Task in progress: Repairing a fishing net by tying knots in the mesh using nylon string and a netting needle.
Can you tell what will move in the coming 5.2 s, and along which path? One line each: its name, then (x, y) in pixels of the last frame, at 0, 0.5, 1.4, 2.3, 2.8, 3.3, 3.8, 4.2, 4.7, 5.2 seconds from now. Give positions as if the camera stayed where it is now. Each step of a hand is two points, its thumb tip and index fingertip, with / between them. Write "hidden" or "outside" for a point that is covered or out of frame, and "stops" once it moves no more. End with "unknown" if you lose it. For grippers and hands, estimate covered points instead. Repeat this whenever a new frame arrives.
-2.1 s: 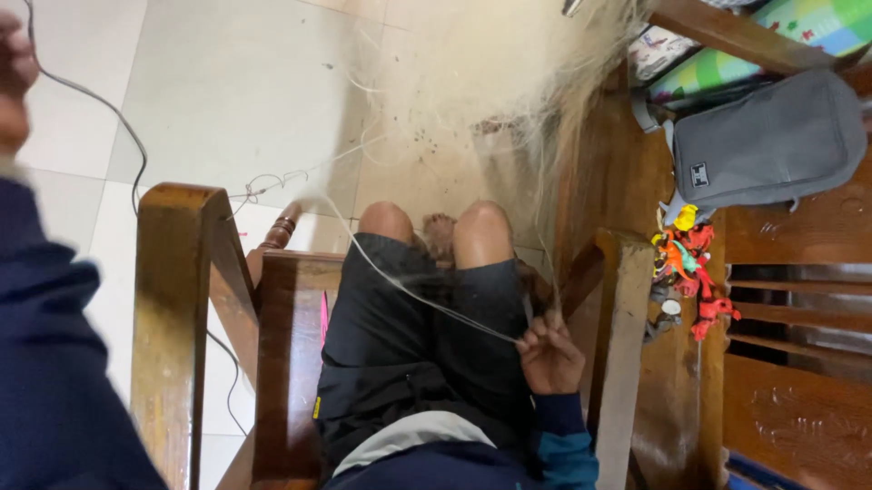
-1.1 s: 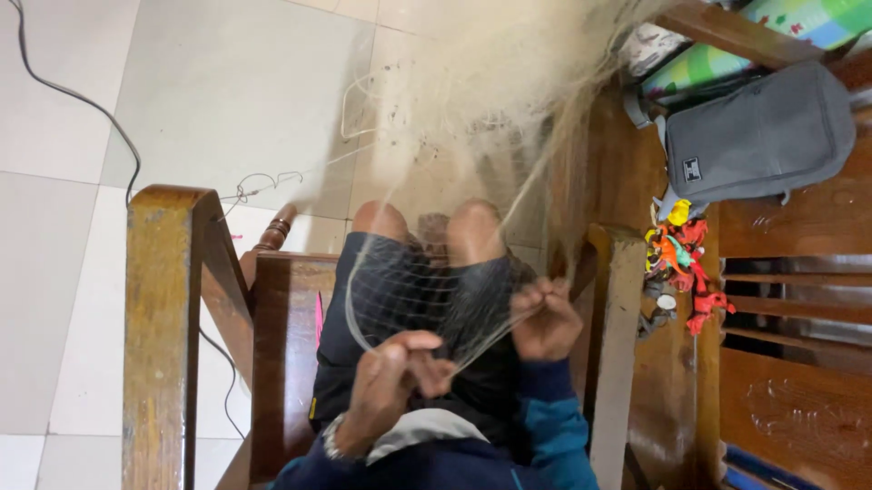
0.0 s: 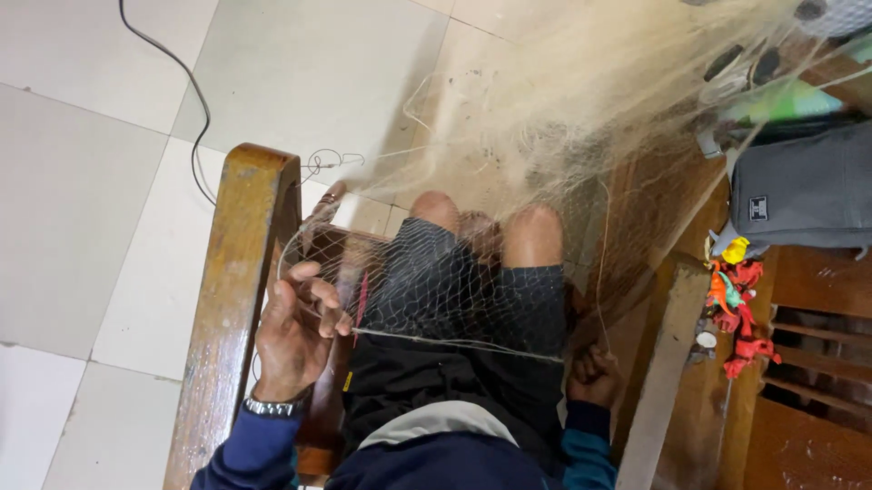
pale translucent nylon fishing net: (545, 129) (562, 137) (561, 103) (560, 97) (564, 114) (577, 104) (599, 88) (599, 110) (594, 107) (551, 121)
left hand: (280, 286)/(314, 269) (224, 258)/(258, 257) (118, 160)/(140, 162) (75, 175)/(96, 185) unknown
right hand: (594, 358)/(604, 358) (577, 358)/(588, 359) (596, 190)/(596, 160) (551, 238)/(542, 229) (585, 342)/(600, 347) (589, 369)/(596, 371) (529, 307)/(540, 306) (549, 325)/(561, 322) (599, 293)/(615, 292) (581, 363)/(585, 361)

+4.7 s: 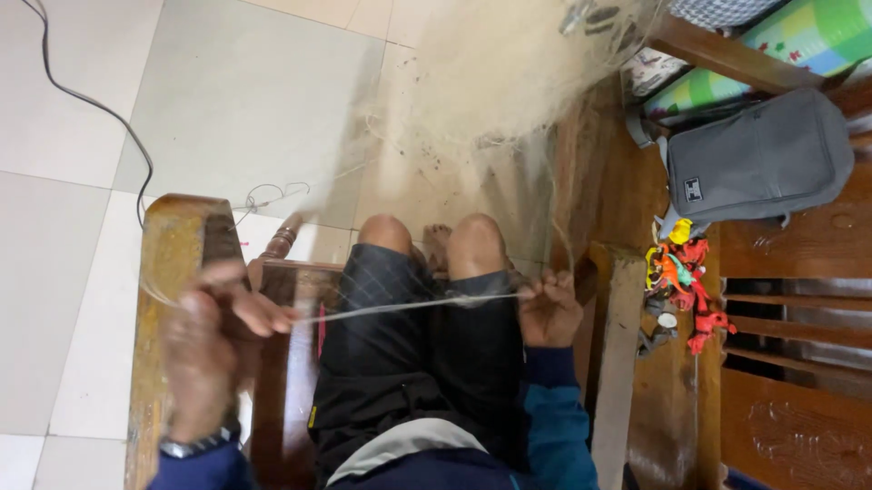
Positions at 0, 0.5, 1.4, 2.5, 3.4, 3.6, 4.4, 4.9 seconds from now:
pale translucent nylon fishing net: (497, 116) (471, 132) (483, 141) (484, 111) (496, 118) (485, 110) (494, 112) (502, 115)
left hand: (196, 297)/(240, 265) (221, 237)/(256, 231) (159, 210)/(201, 212) (117, 80)/(135, 73) (187, 287)/(248, 275) unknown
right hand: (545, 290)/(560, 286) (544, 360)/(548, 357) (547, 358)/(544, 349) (516, 322)/(523, 317) (558, 261)/(566, 266) (559, 277)/(567, 285) (564, 312)/(566, 314) (543, 329)/(552, 328)

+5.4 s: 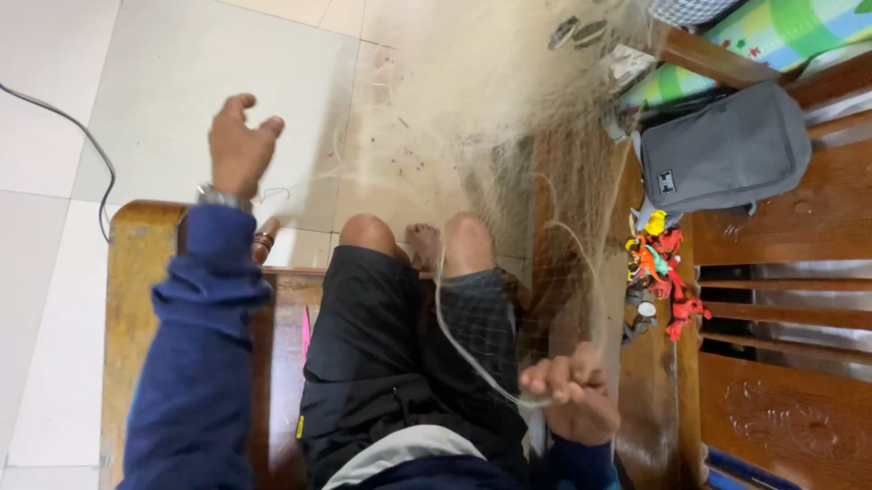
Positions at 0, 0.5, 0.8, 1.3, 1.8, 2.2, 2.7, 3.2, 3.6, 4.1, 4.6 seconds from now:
pale translucent nylon fishing net: (504, 122) (513, 131) (517, 133) (495, 132) (476, 135) (482, 141) (479, 144) (488, 130) (482, 108) (471, 124) (464, 136)
left hand: (281, 121)/(263, 103) (433, 285)/(463, 287) (432, 278)/(442, 265) (409, 273)/(415, 263) (355, 299)/(348, 313) (365, 314)/(364, 313) (376, 332)/(364, 322) (313, 324)/(300, 315) (206, 292)/(198, 281) (208, 249)/(208, 237) (244, 268)/(242, 255)
right hand: (569, 390)/(579, 382) (610, 405)/(614, 399) (627, 398)/(631, 392) (606, 384)/(609, 380) (525, 337)/(536, 338) (532, 324)/(545, 329) (542, 320)/(550, 321) (549, 287)/(547, 296) (538, 279)/(548, 276) (538, 359)/(541, 354) (526, 358)/(537, 354)

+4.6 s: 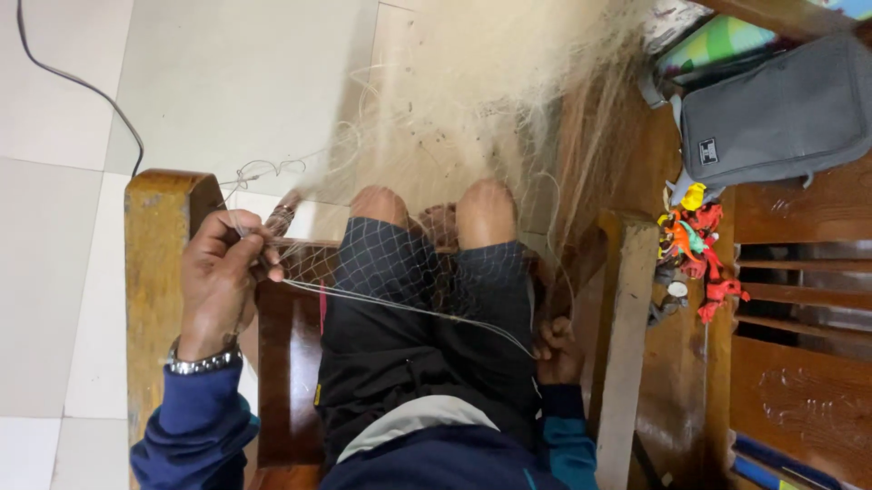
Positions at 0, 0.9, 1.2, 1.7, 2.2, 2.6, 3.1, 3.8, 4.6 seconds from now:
pale translucent nylon fishing net: (484, 102) (502, 59) (528, 64) (497, 96) (504, 98) (498, 105) (495, 104) (483, 99) (490, 121)
left hand: (258, 238)/(256, 225) (446, 249)/(463, 245) (380, 263)/(408, 244) (299, 264)/(327, 259) (326, 279)/(342, 285) (350, 306)/(347, 300) (344, 330)/(332, 314) (333, 304)/(325, 303) (311, 308)/(301, 312)
right hand: (546, 336)/(557, 332) (457, 268)/(468, 267) (500, 261)/(514, 260) (556, 316)/(571, 320) (572, 322)/(577, 324) (570, 318)/(570, 312) (568, 318)/(573, 310) (566, 318)/(572, 307) (574, 312)/(578, 309)

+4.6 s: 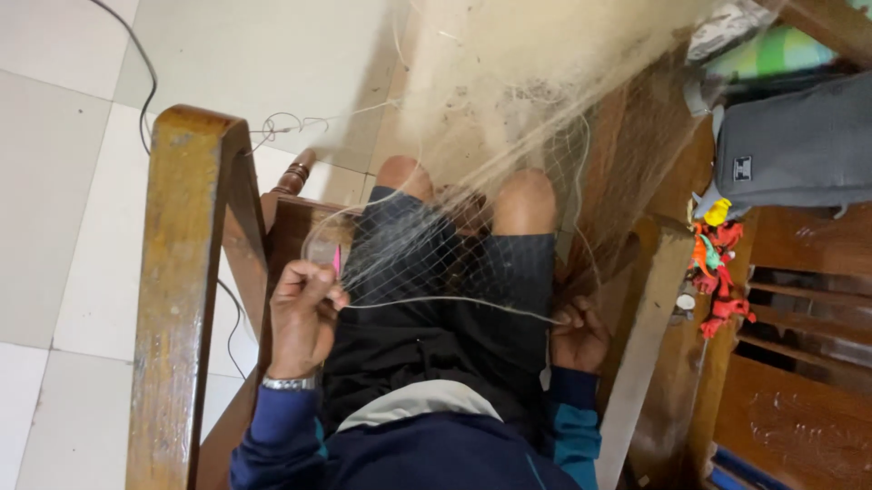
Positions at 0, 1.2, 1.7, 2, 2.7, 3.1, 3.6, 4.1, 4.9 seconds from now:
pale translucent nylon fishing net: (538, 102) (542, 67) (569, 49) (585, 60) (567, 50) (620, 41) (585, 56) (548, 77) (550, 88)
right hand: (588, 311)/(592, 308) (571, 264)/(581, 270) (486, 269)/(506, 269) (495, 285)/(514, 283) (597, 196)/(591, 191) (563, 290)/(579, 278) (549, 266)/(558, 270) (562, 315)/(568, 325) (580, 318)/(584, 328)

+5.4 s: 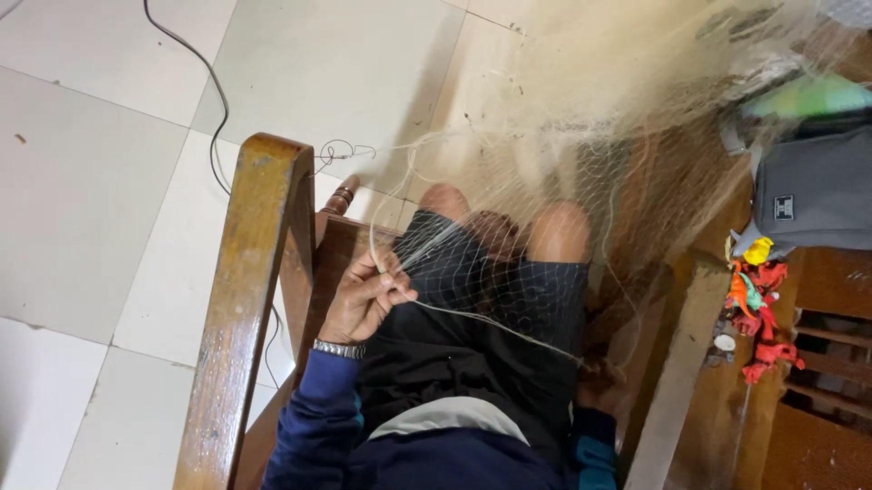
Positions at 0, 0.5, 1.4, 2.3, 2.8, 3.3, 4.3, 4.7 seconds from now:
pale translucent nylon fishing net: (586, 116) (588, 113) (602, 126) (607, 109) (607, 116) (611, 113) (602, 123) (587, 126)
left hand: (394, 278)/(388, 271) (391, 272)/(394, 267) (367, 284)/(372, 276) (401, 282)/(386, 283) (391, 280)/(372, 284) (264, 41)/(229, 30) (415, 304)/(434, 319) (391, 264)/(409, 282)
right hand: (598, 361)/(602, 370) (597, 357)/(601, 358) (619, 357)/(615, 361) (618, 366)/(615, 371) (604, 371)/(609, 356) (574, 350)/(579, 347) (587, 283)/(598, 277) (600, 346)/(613, 351)

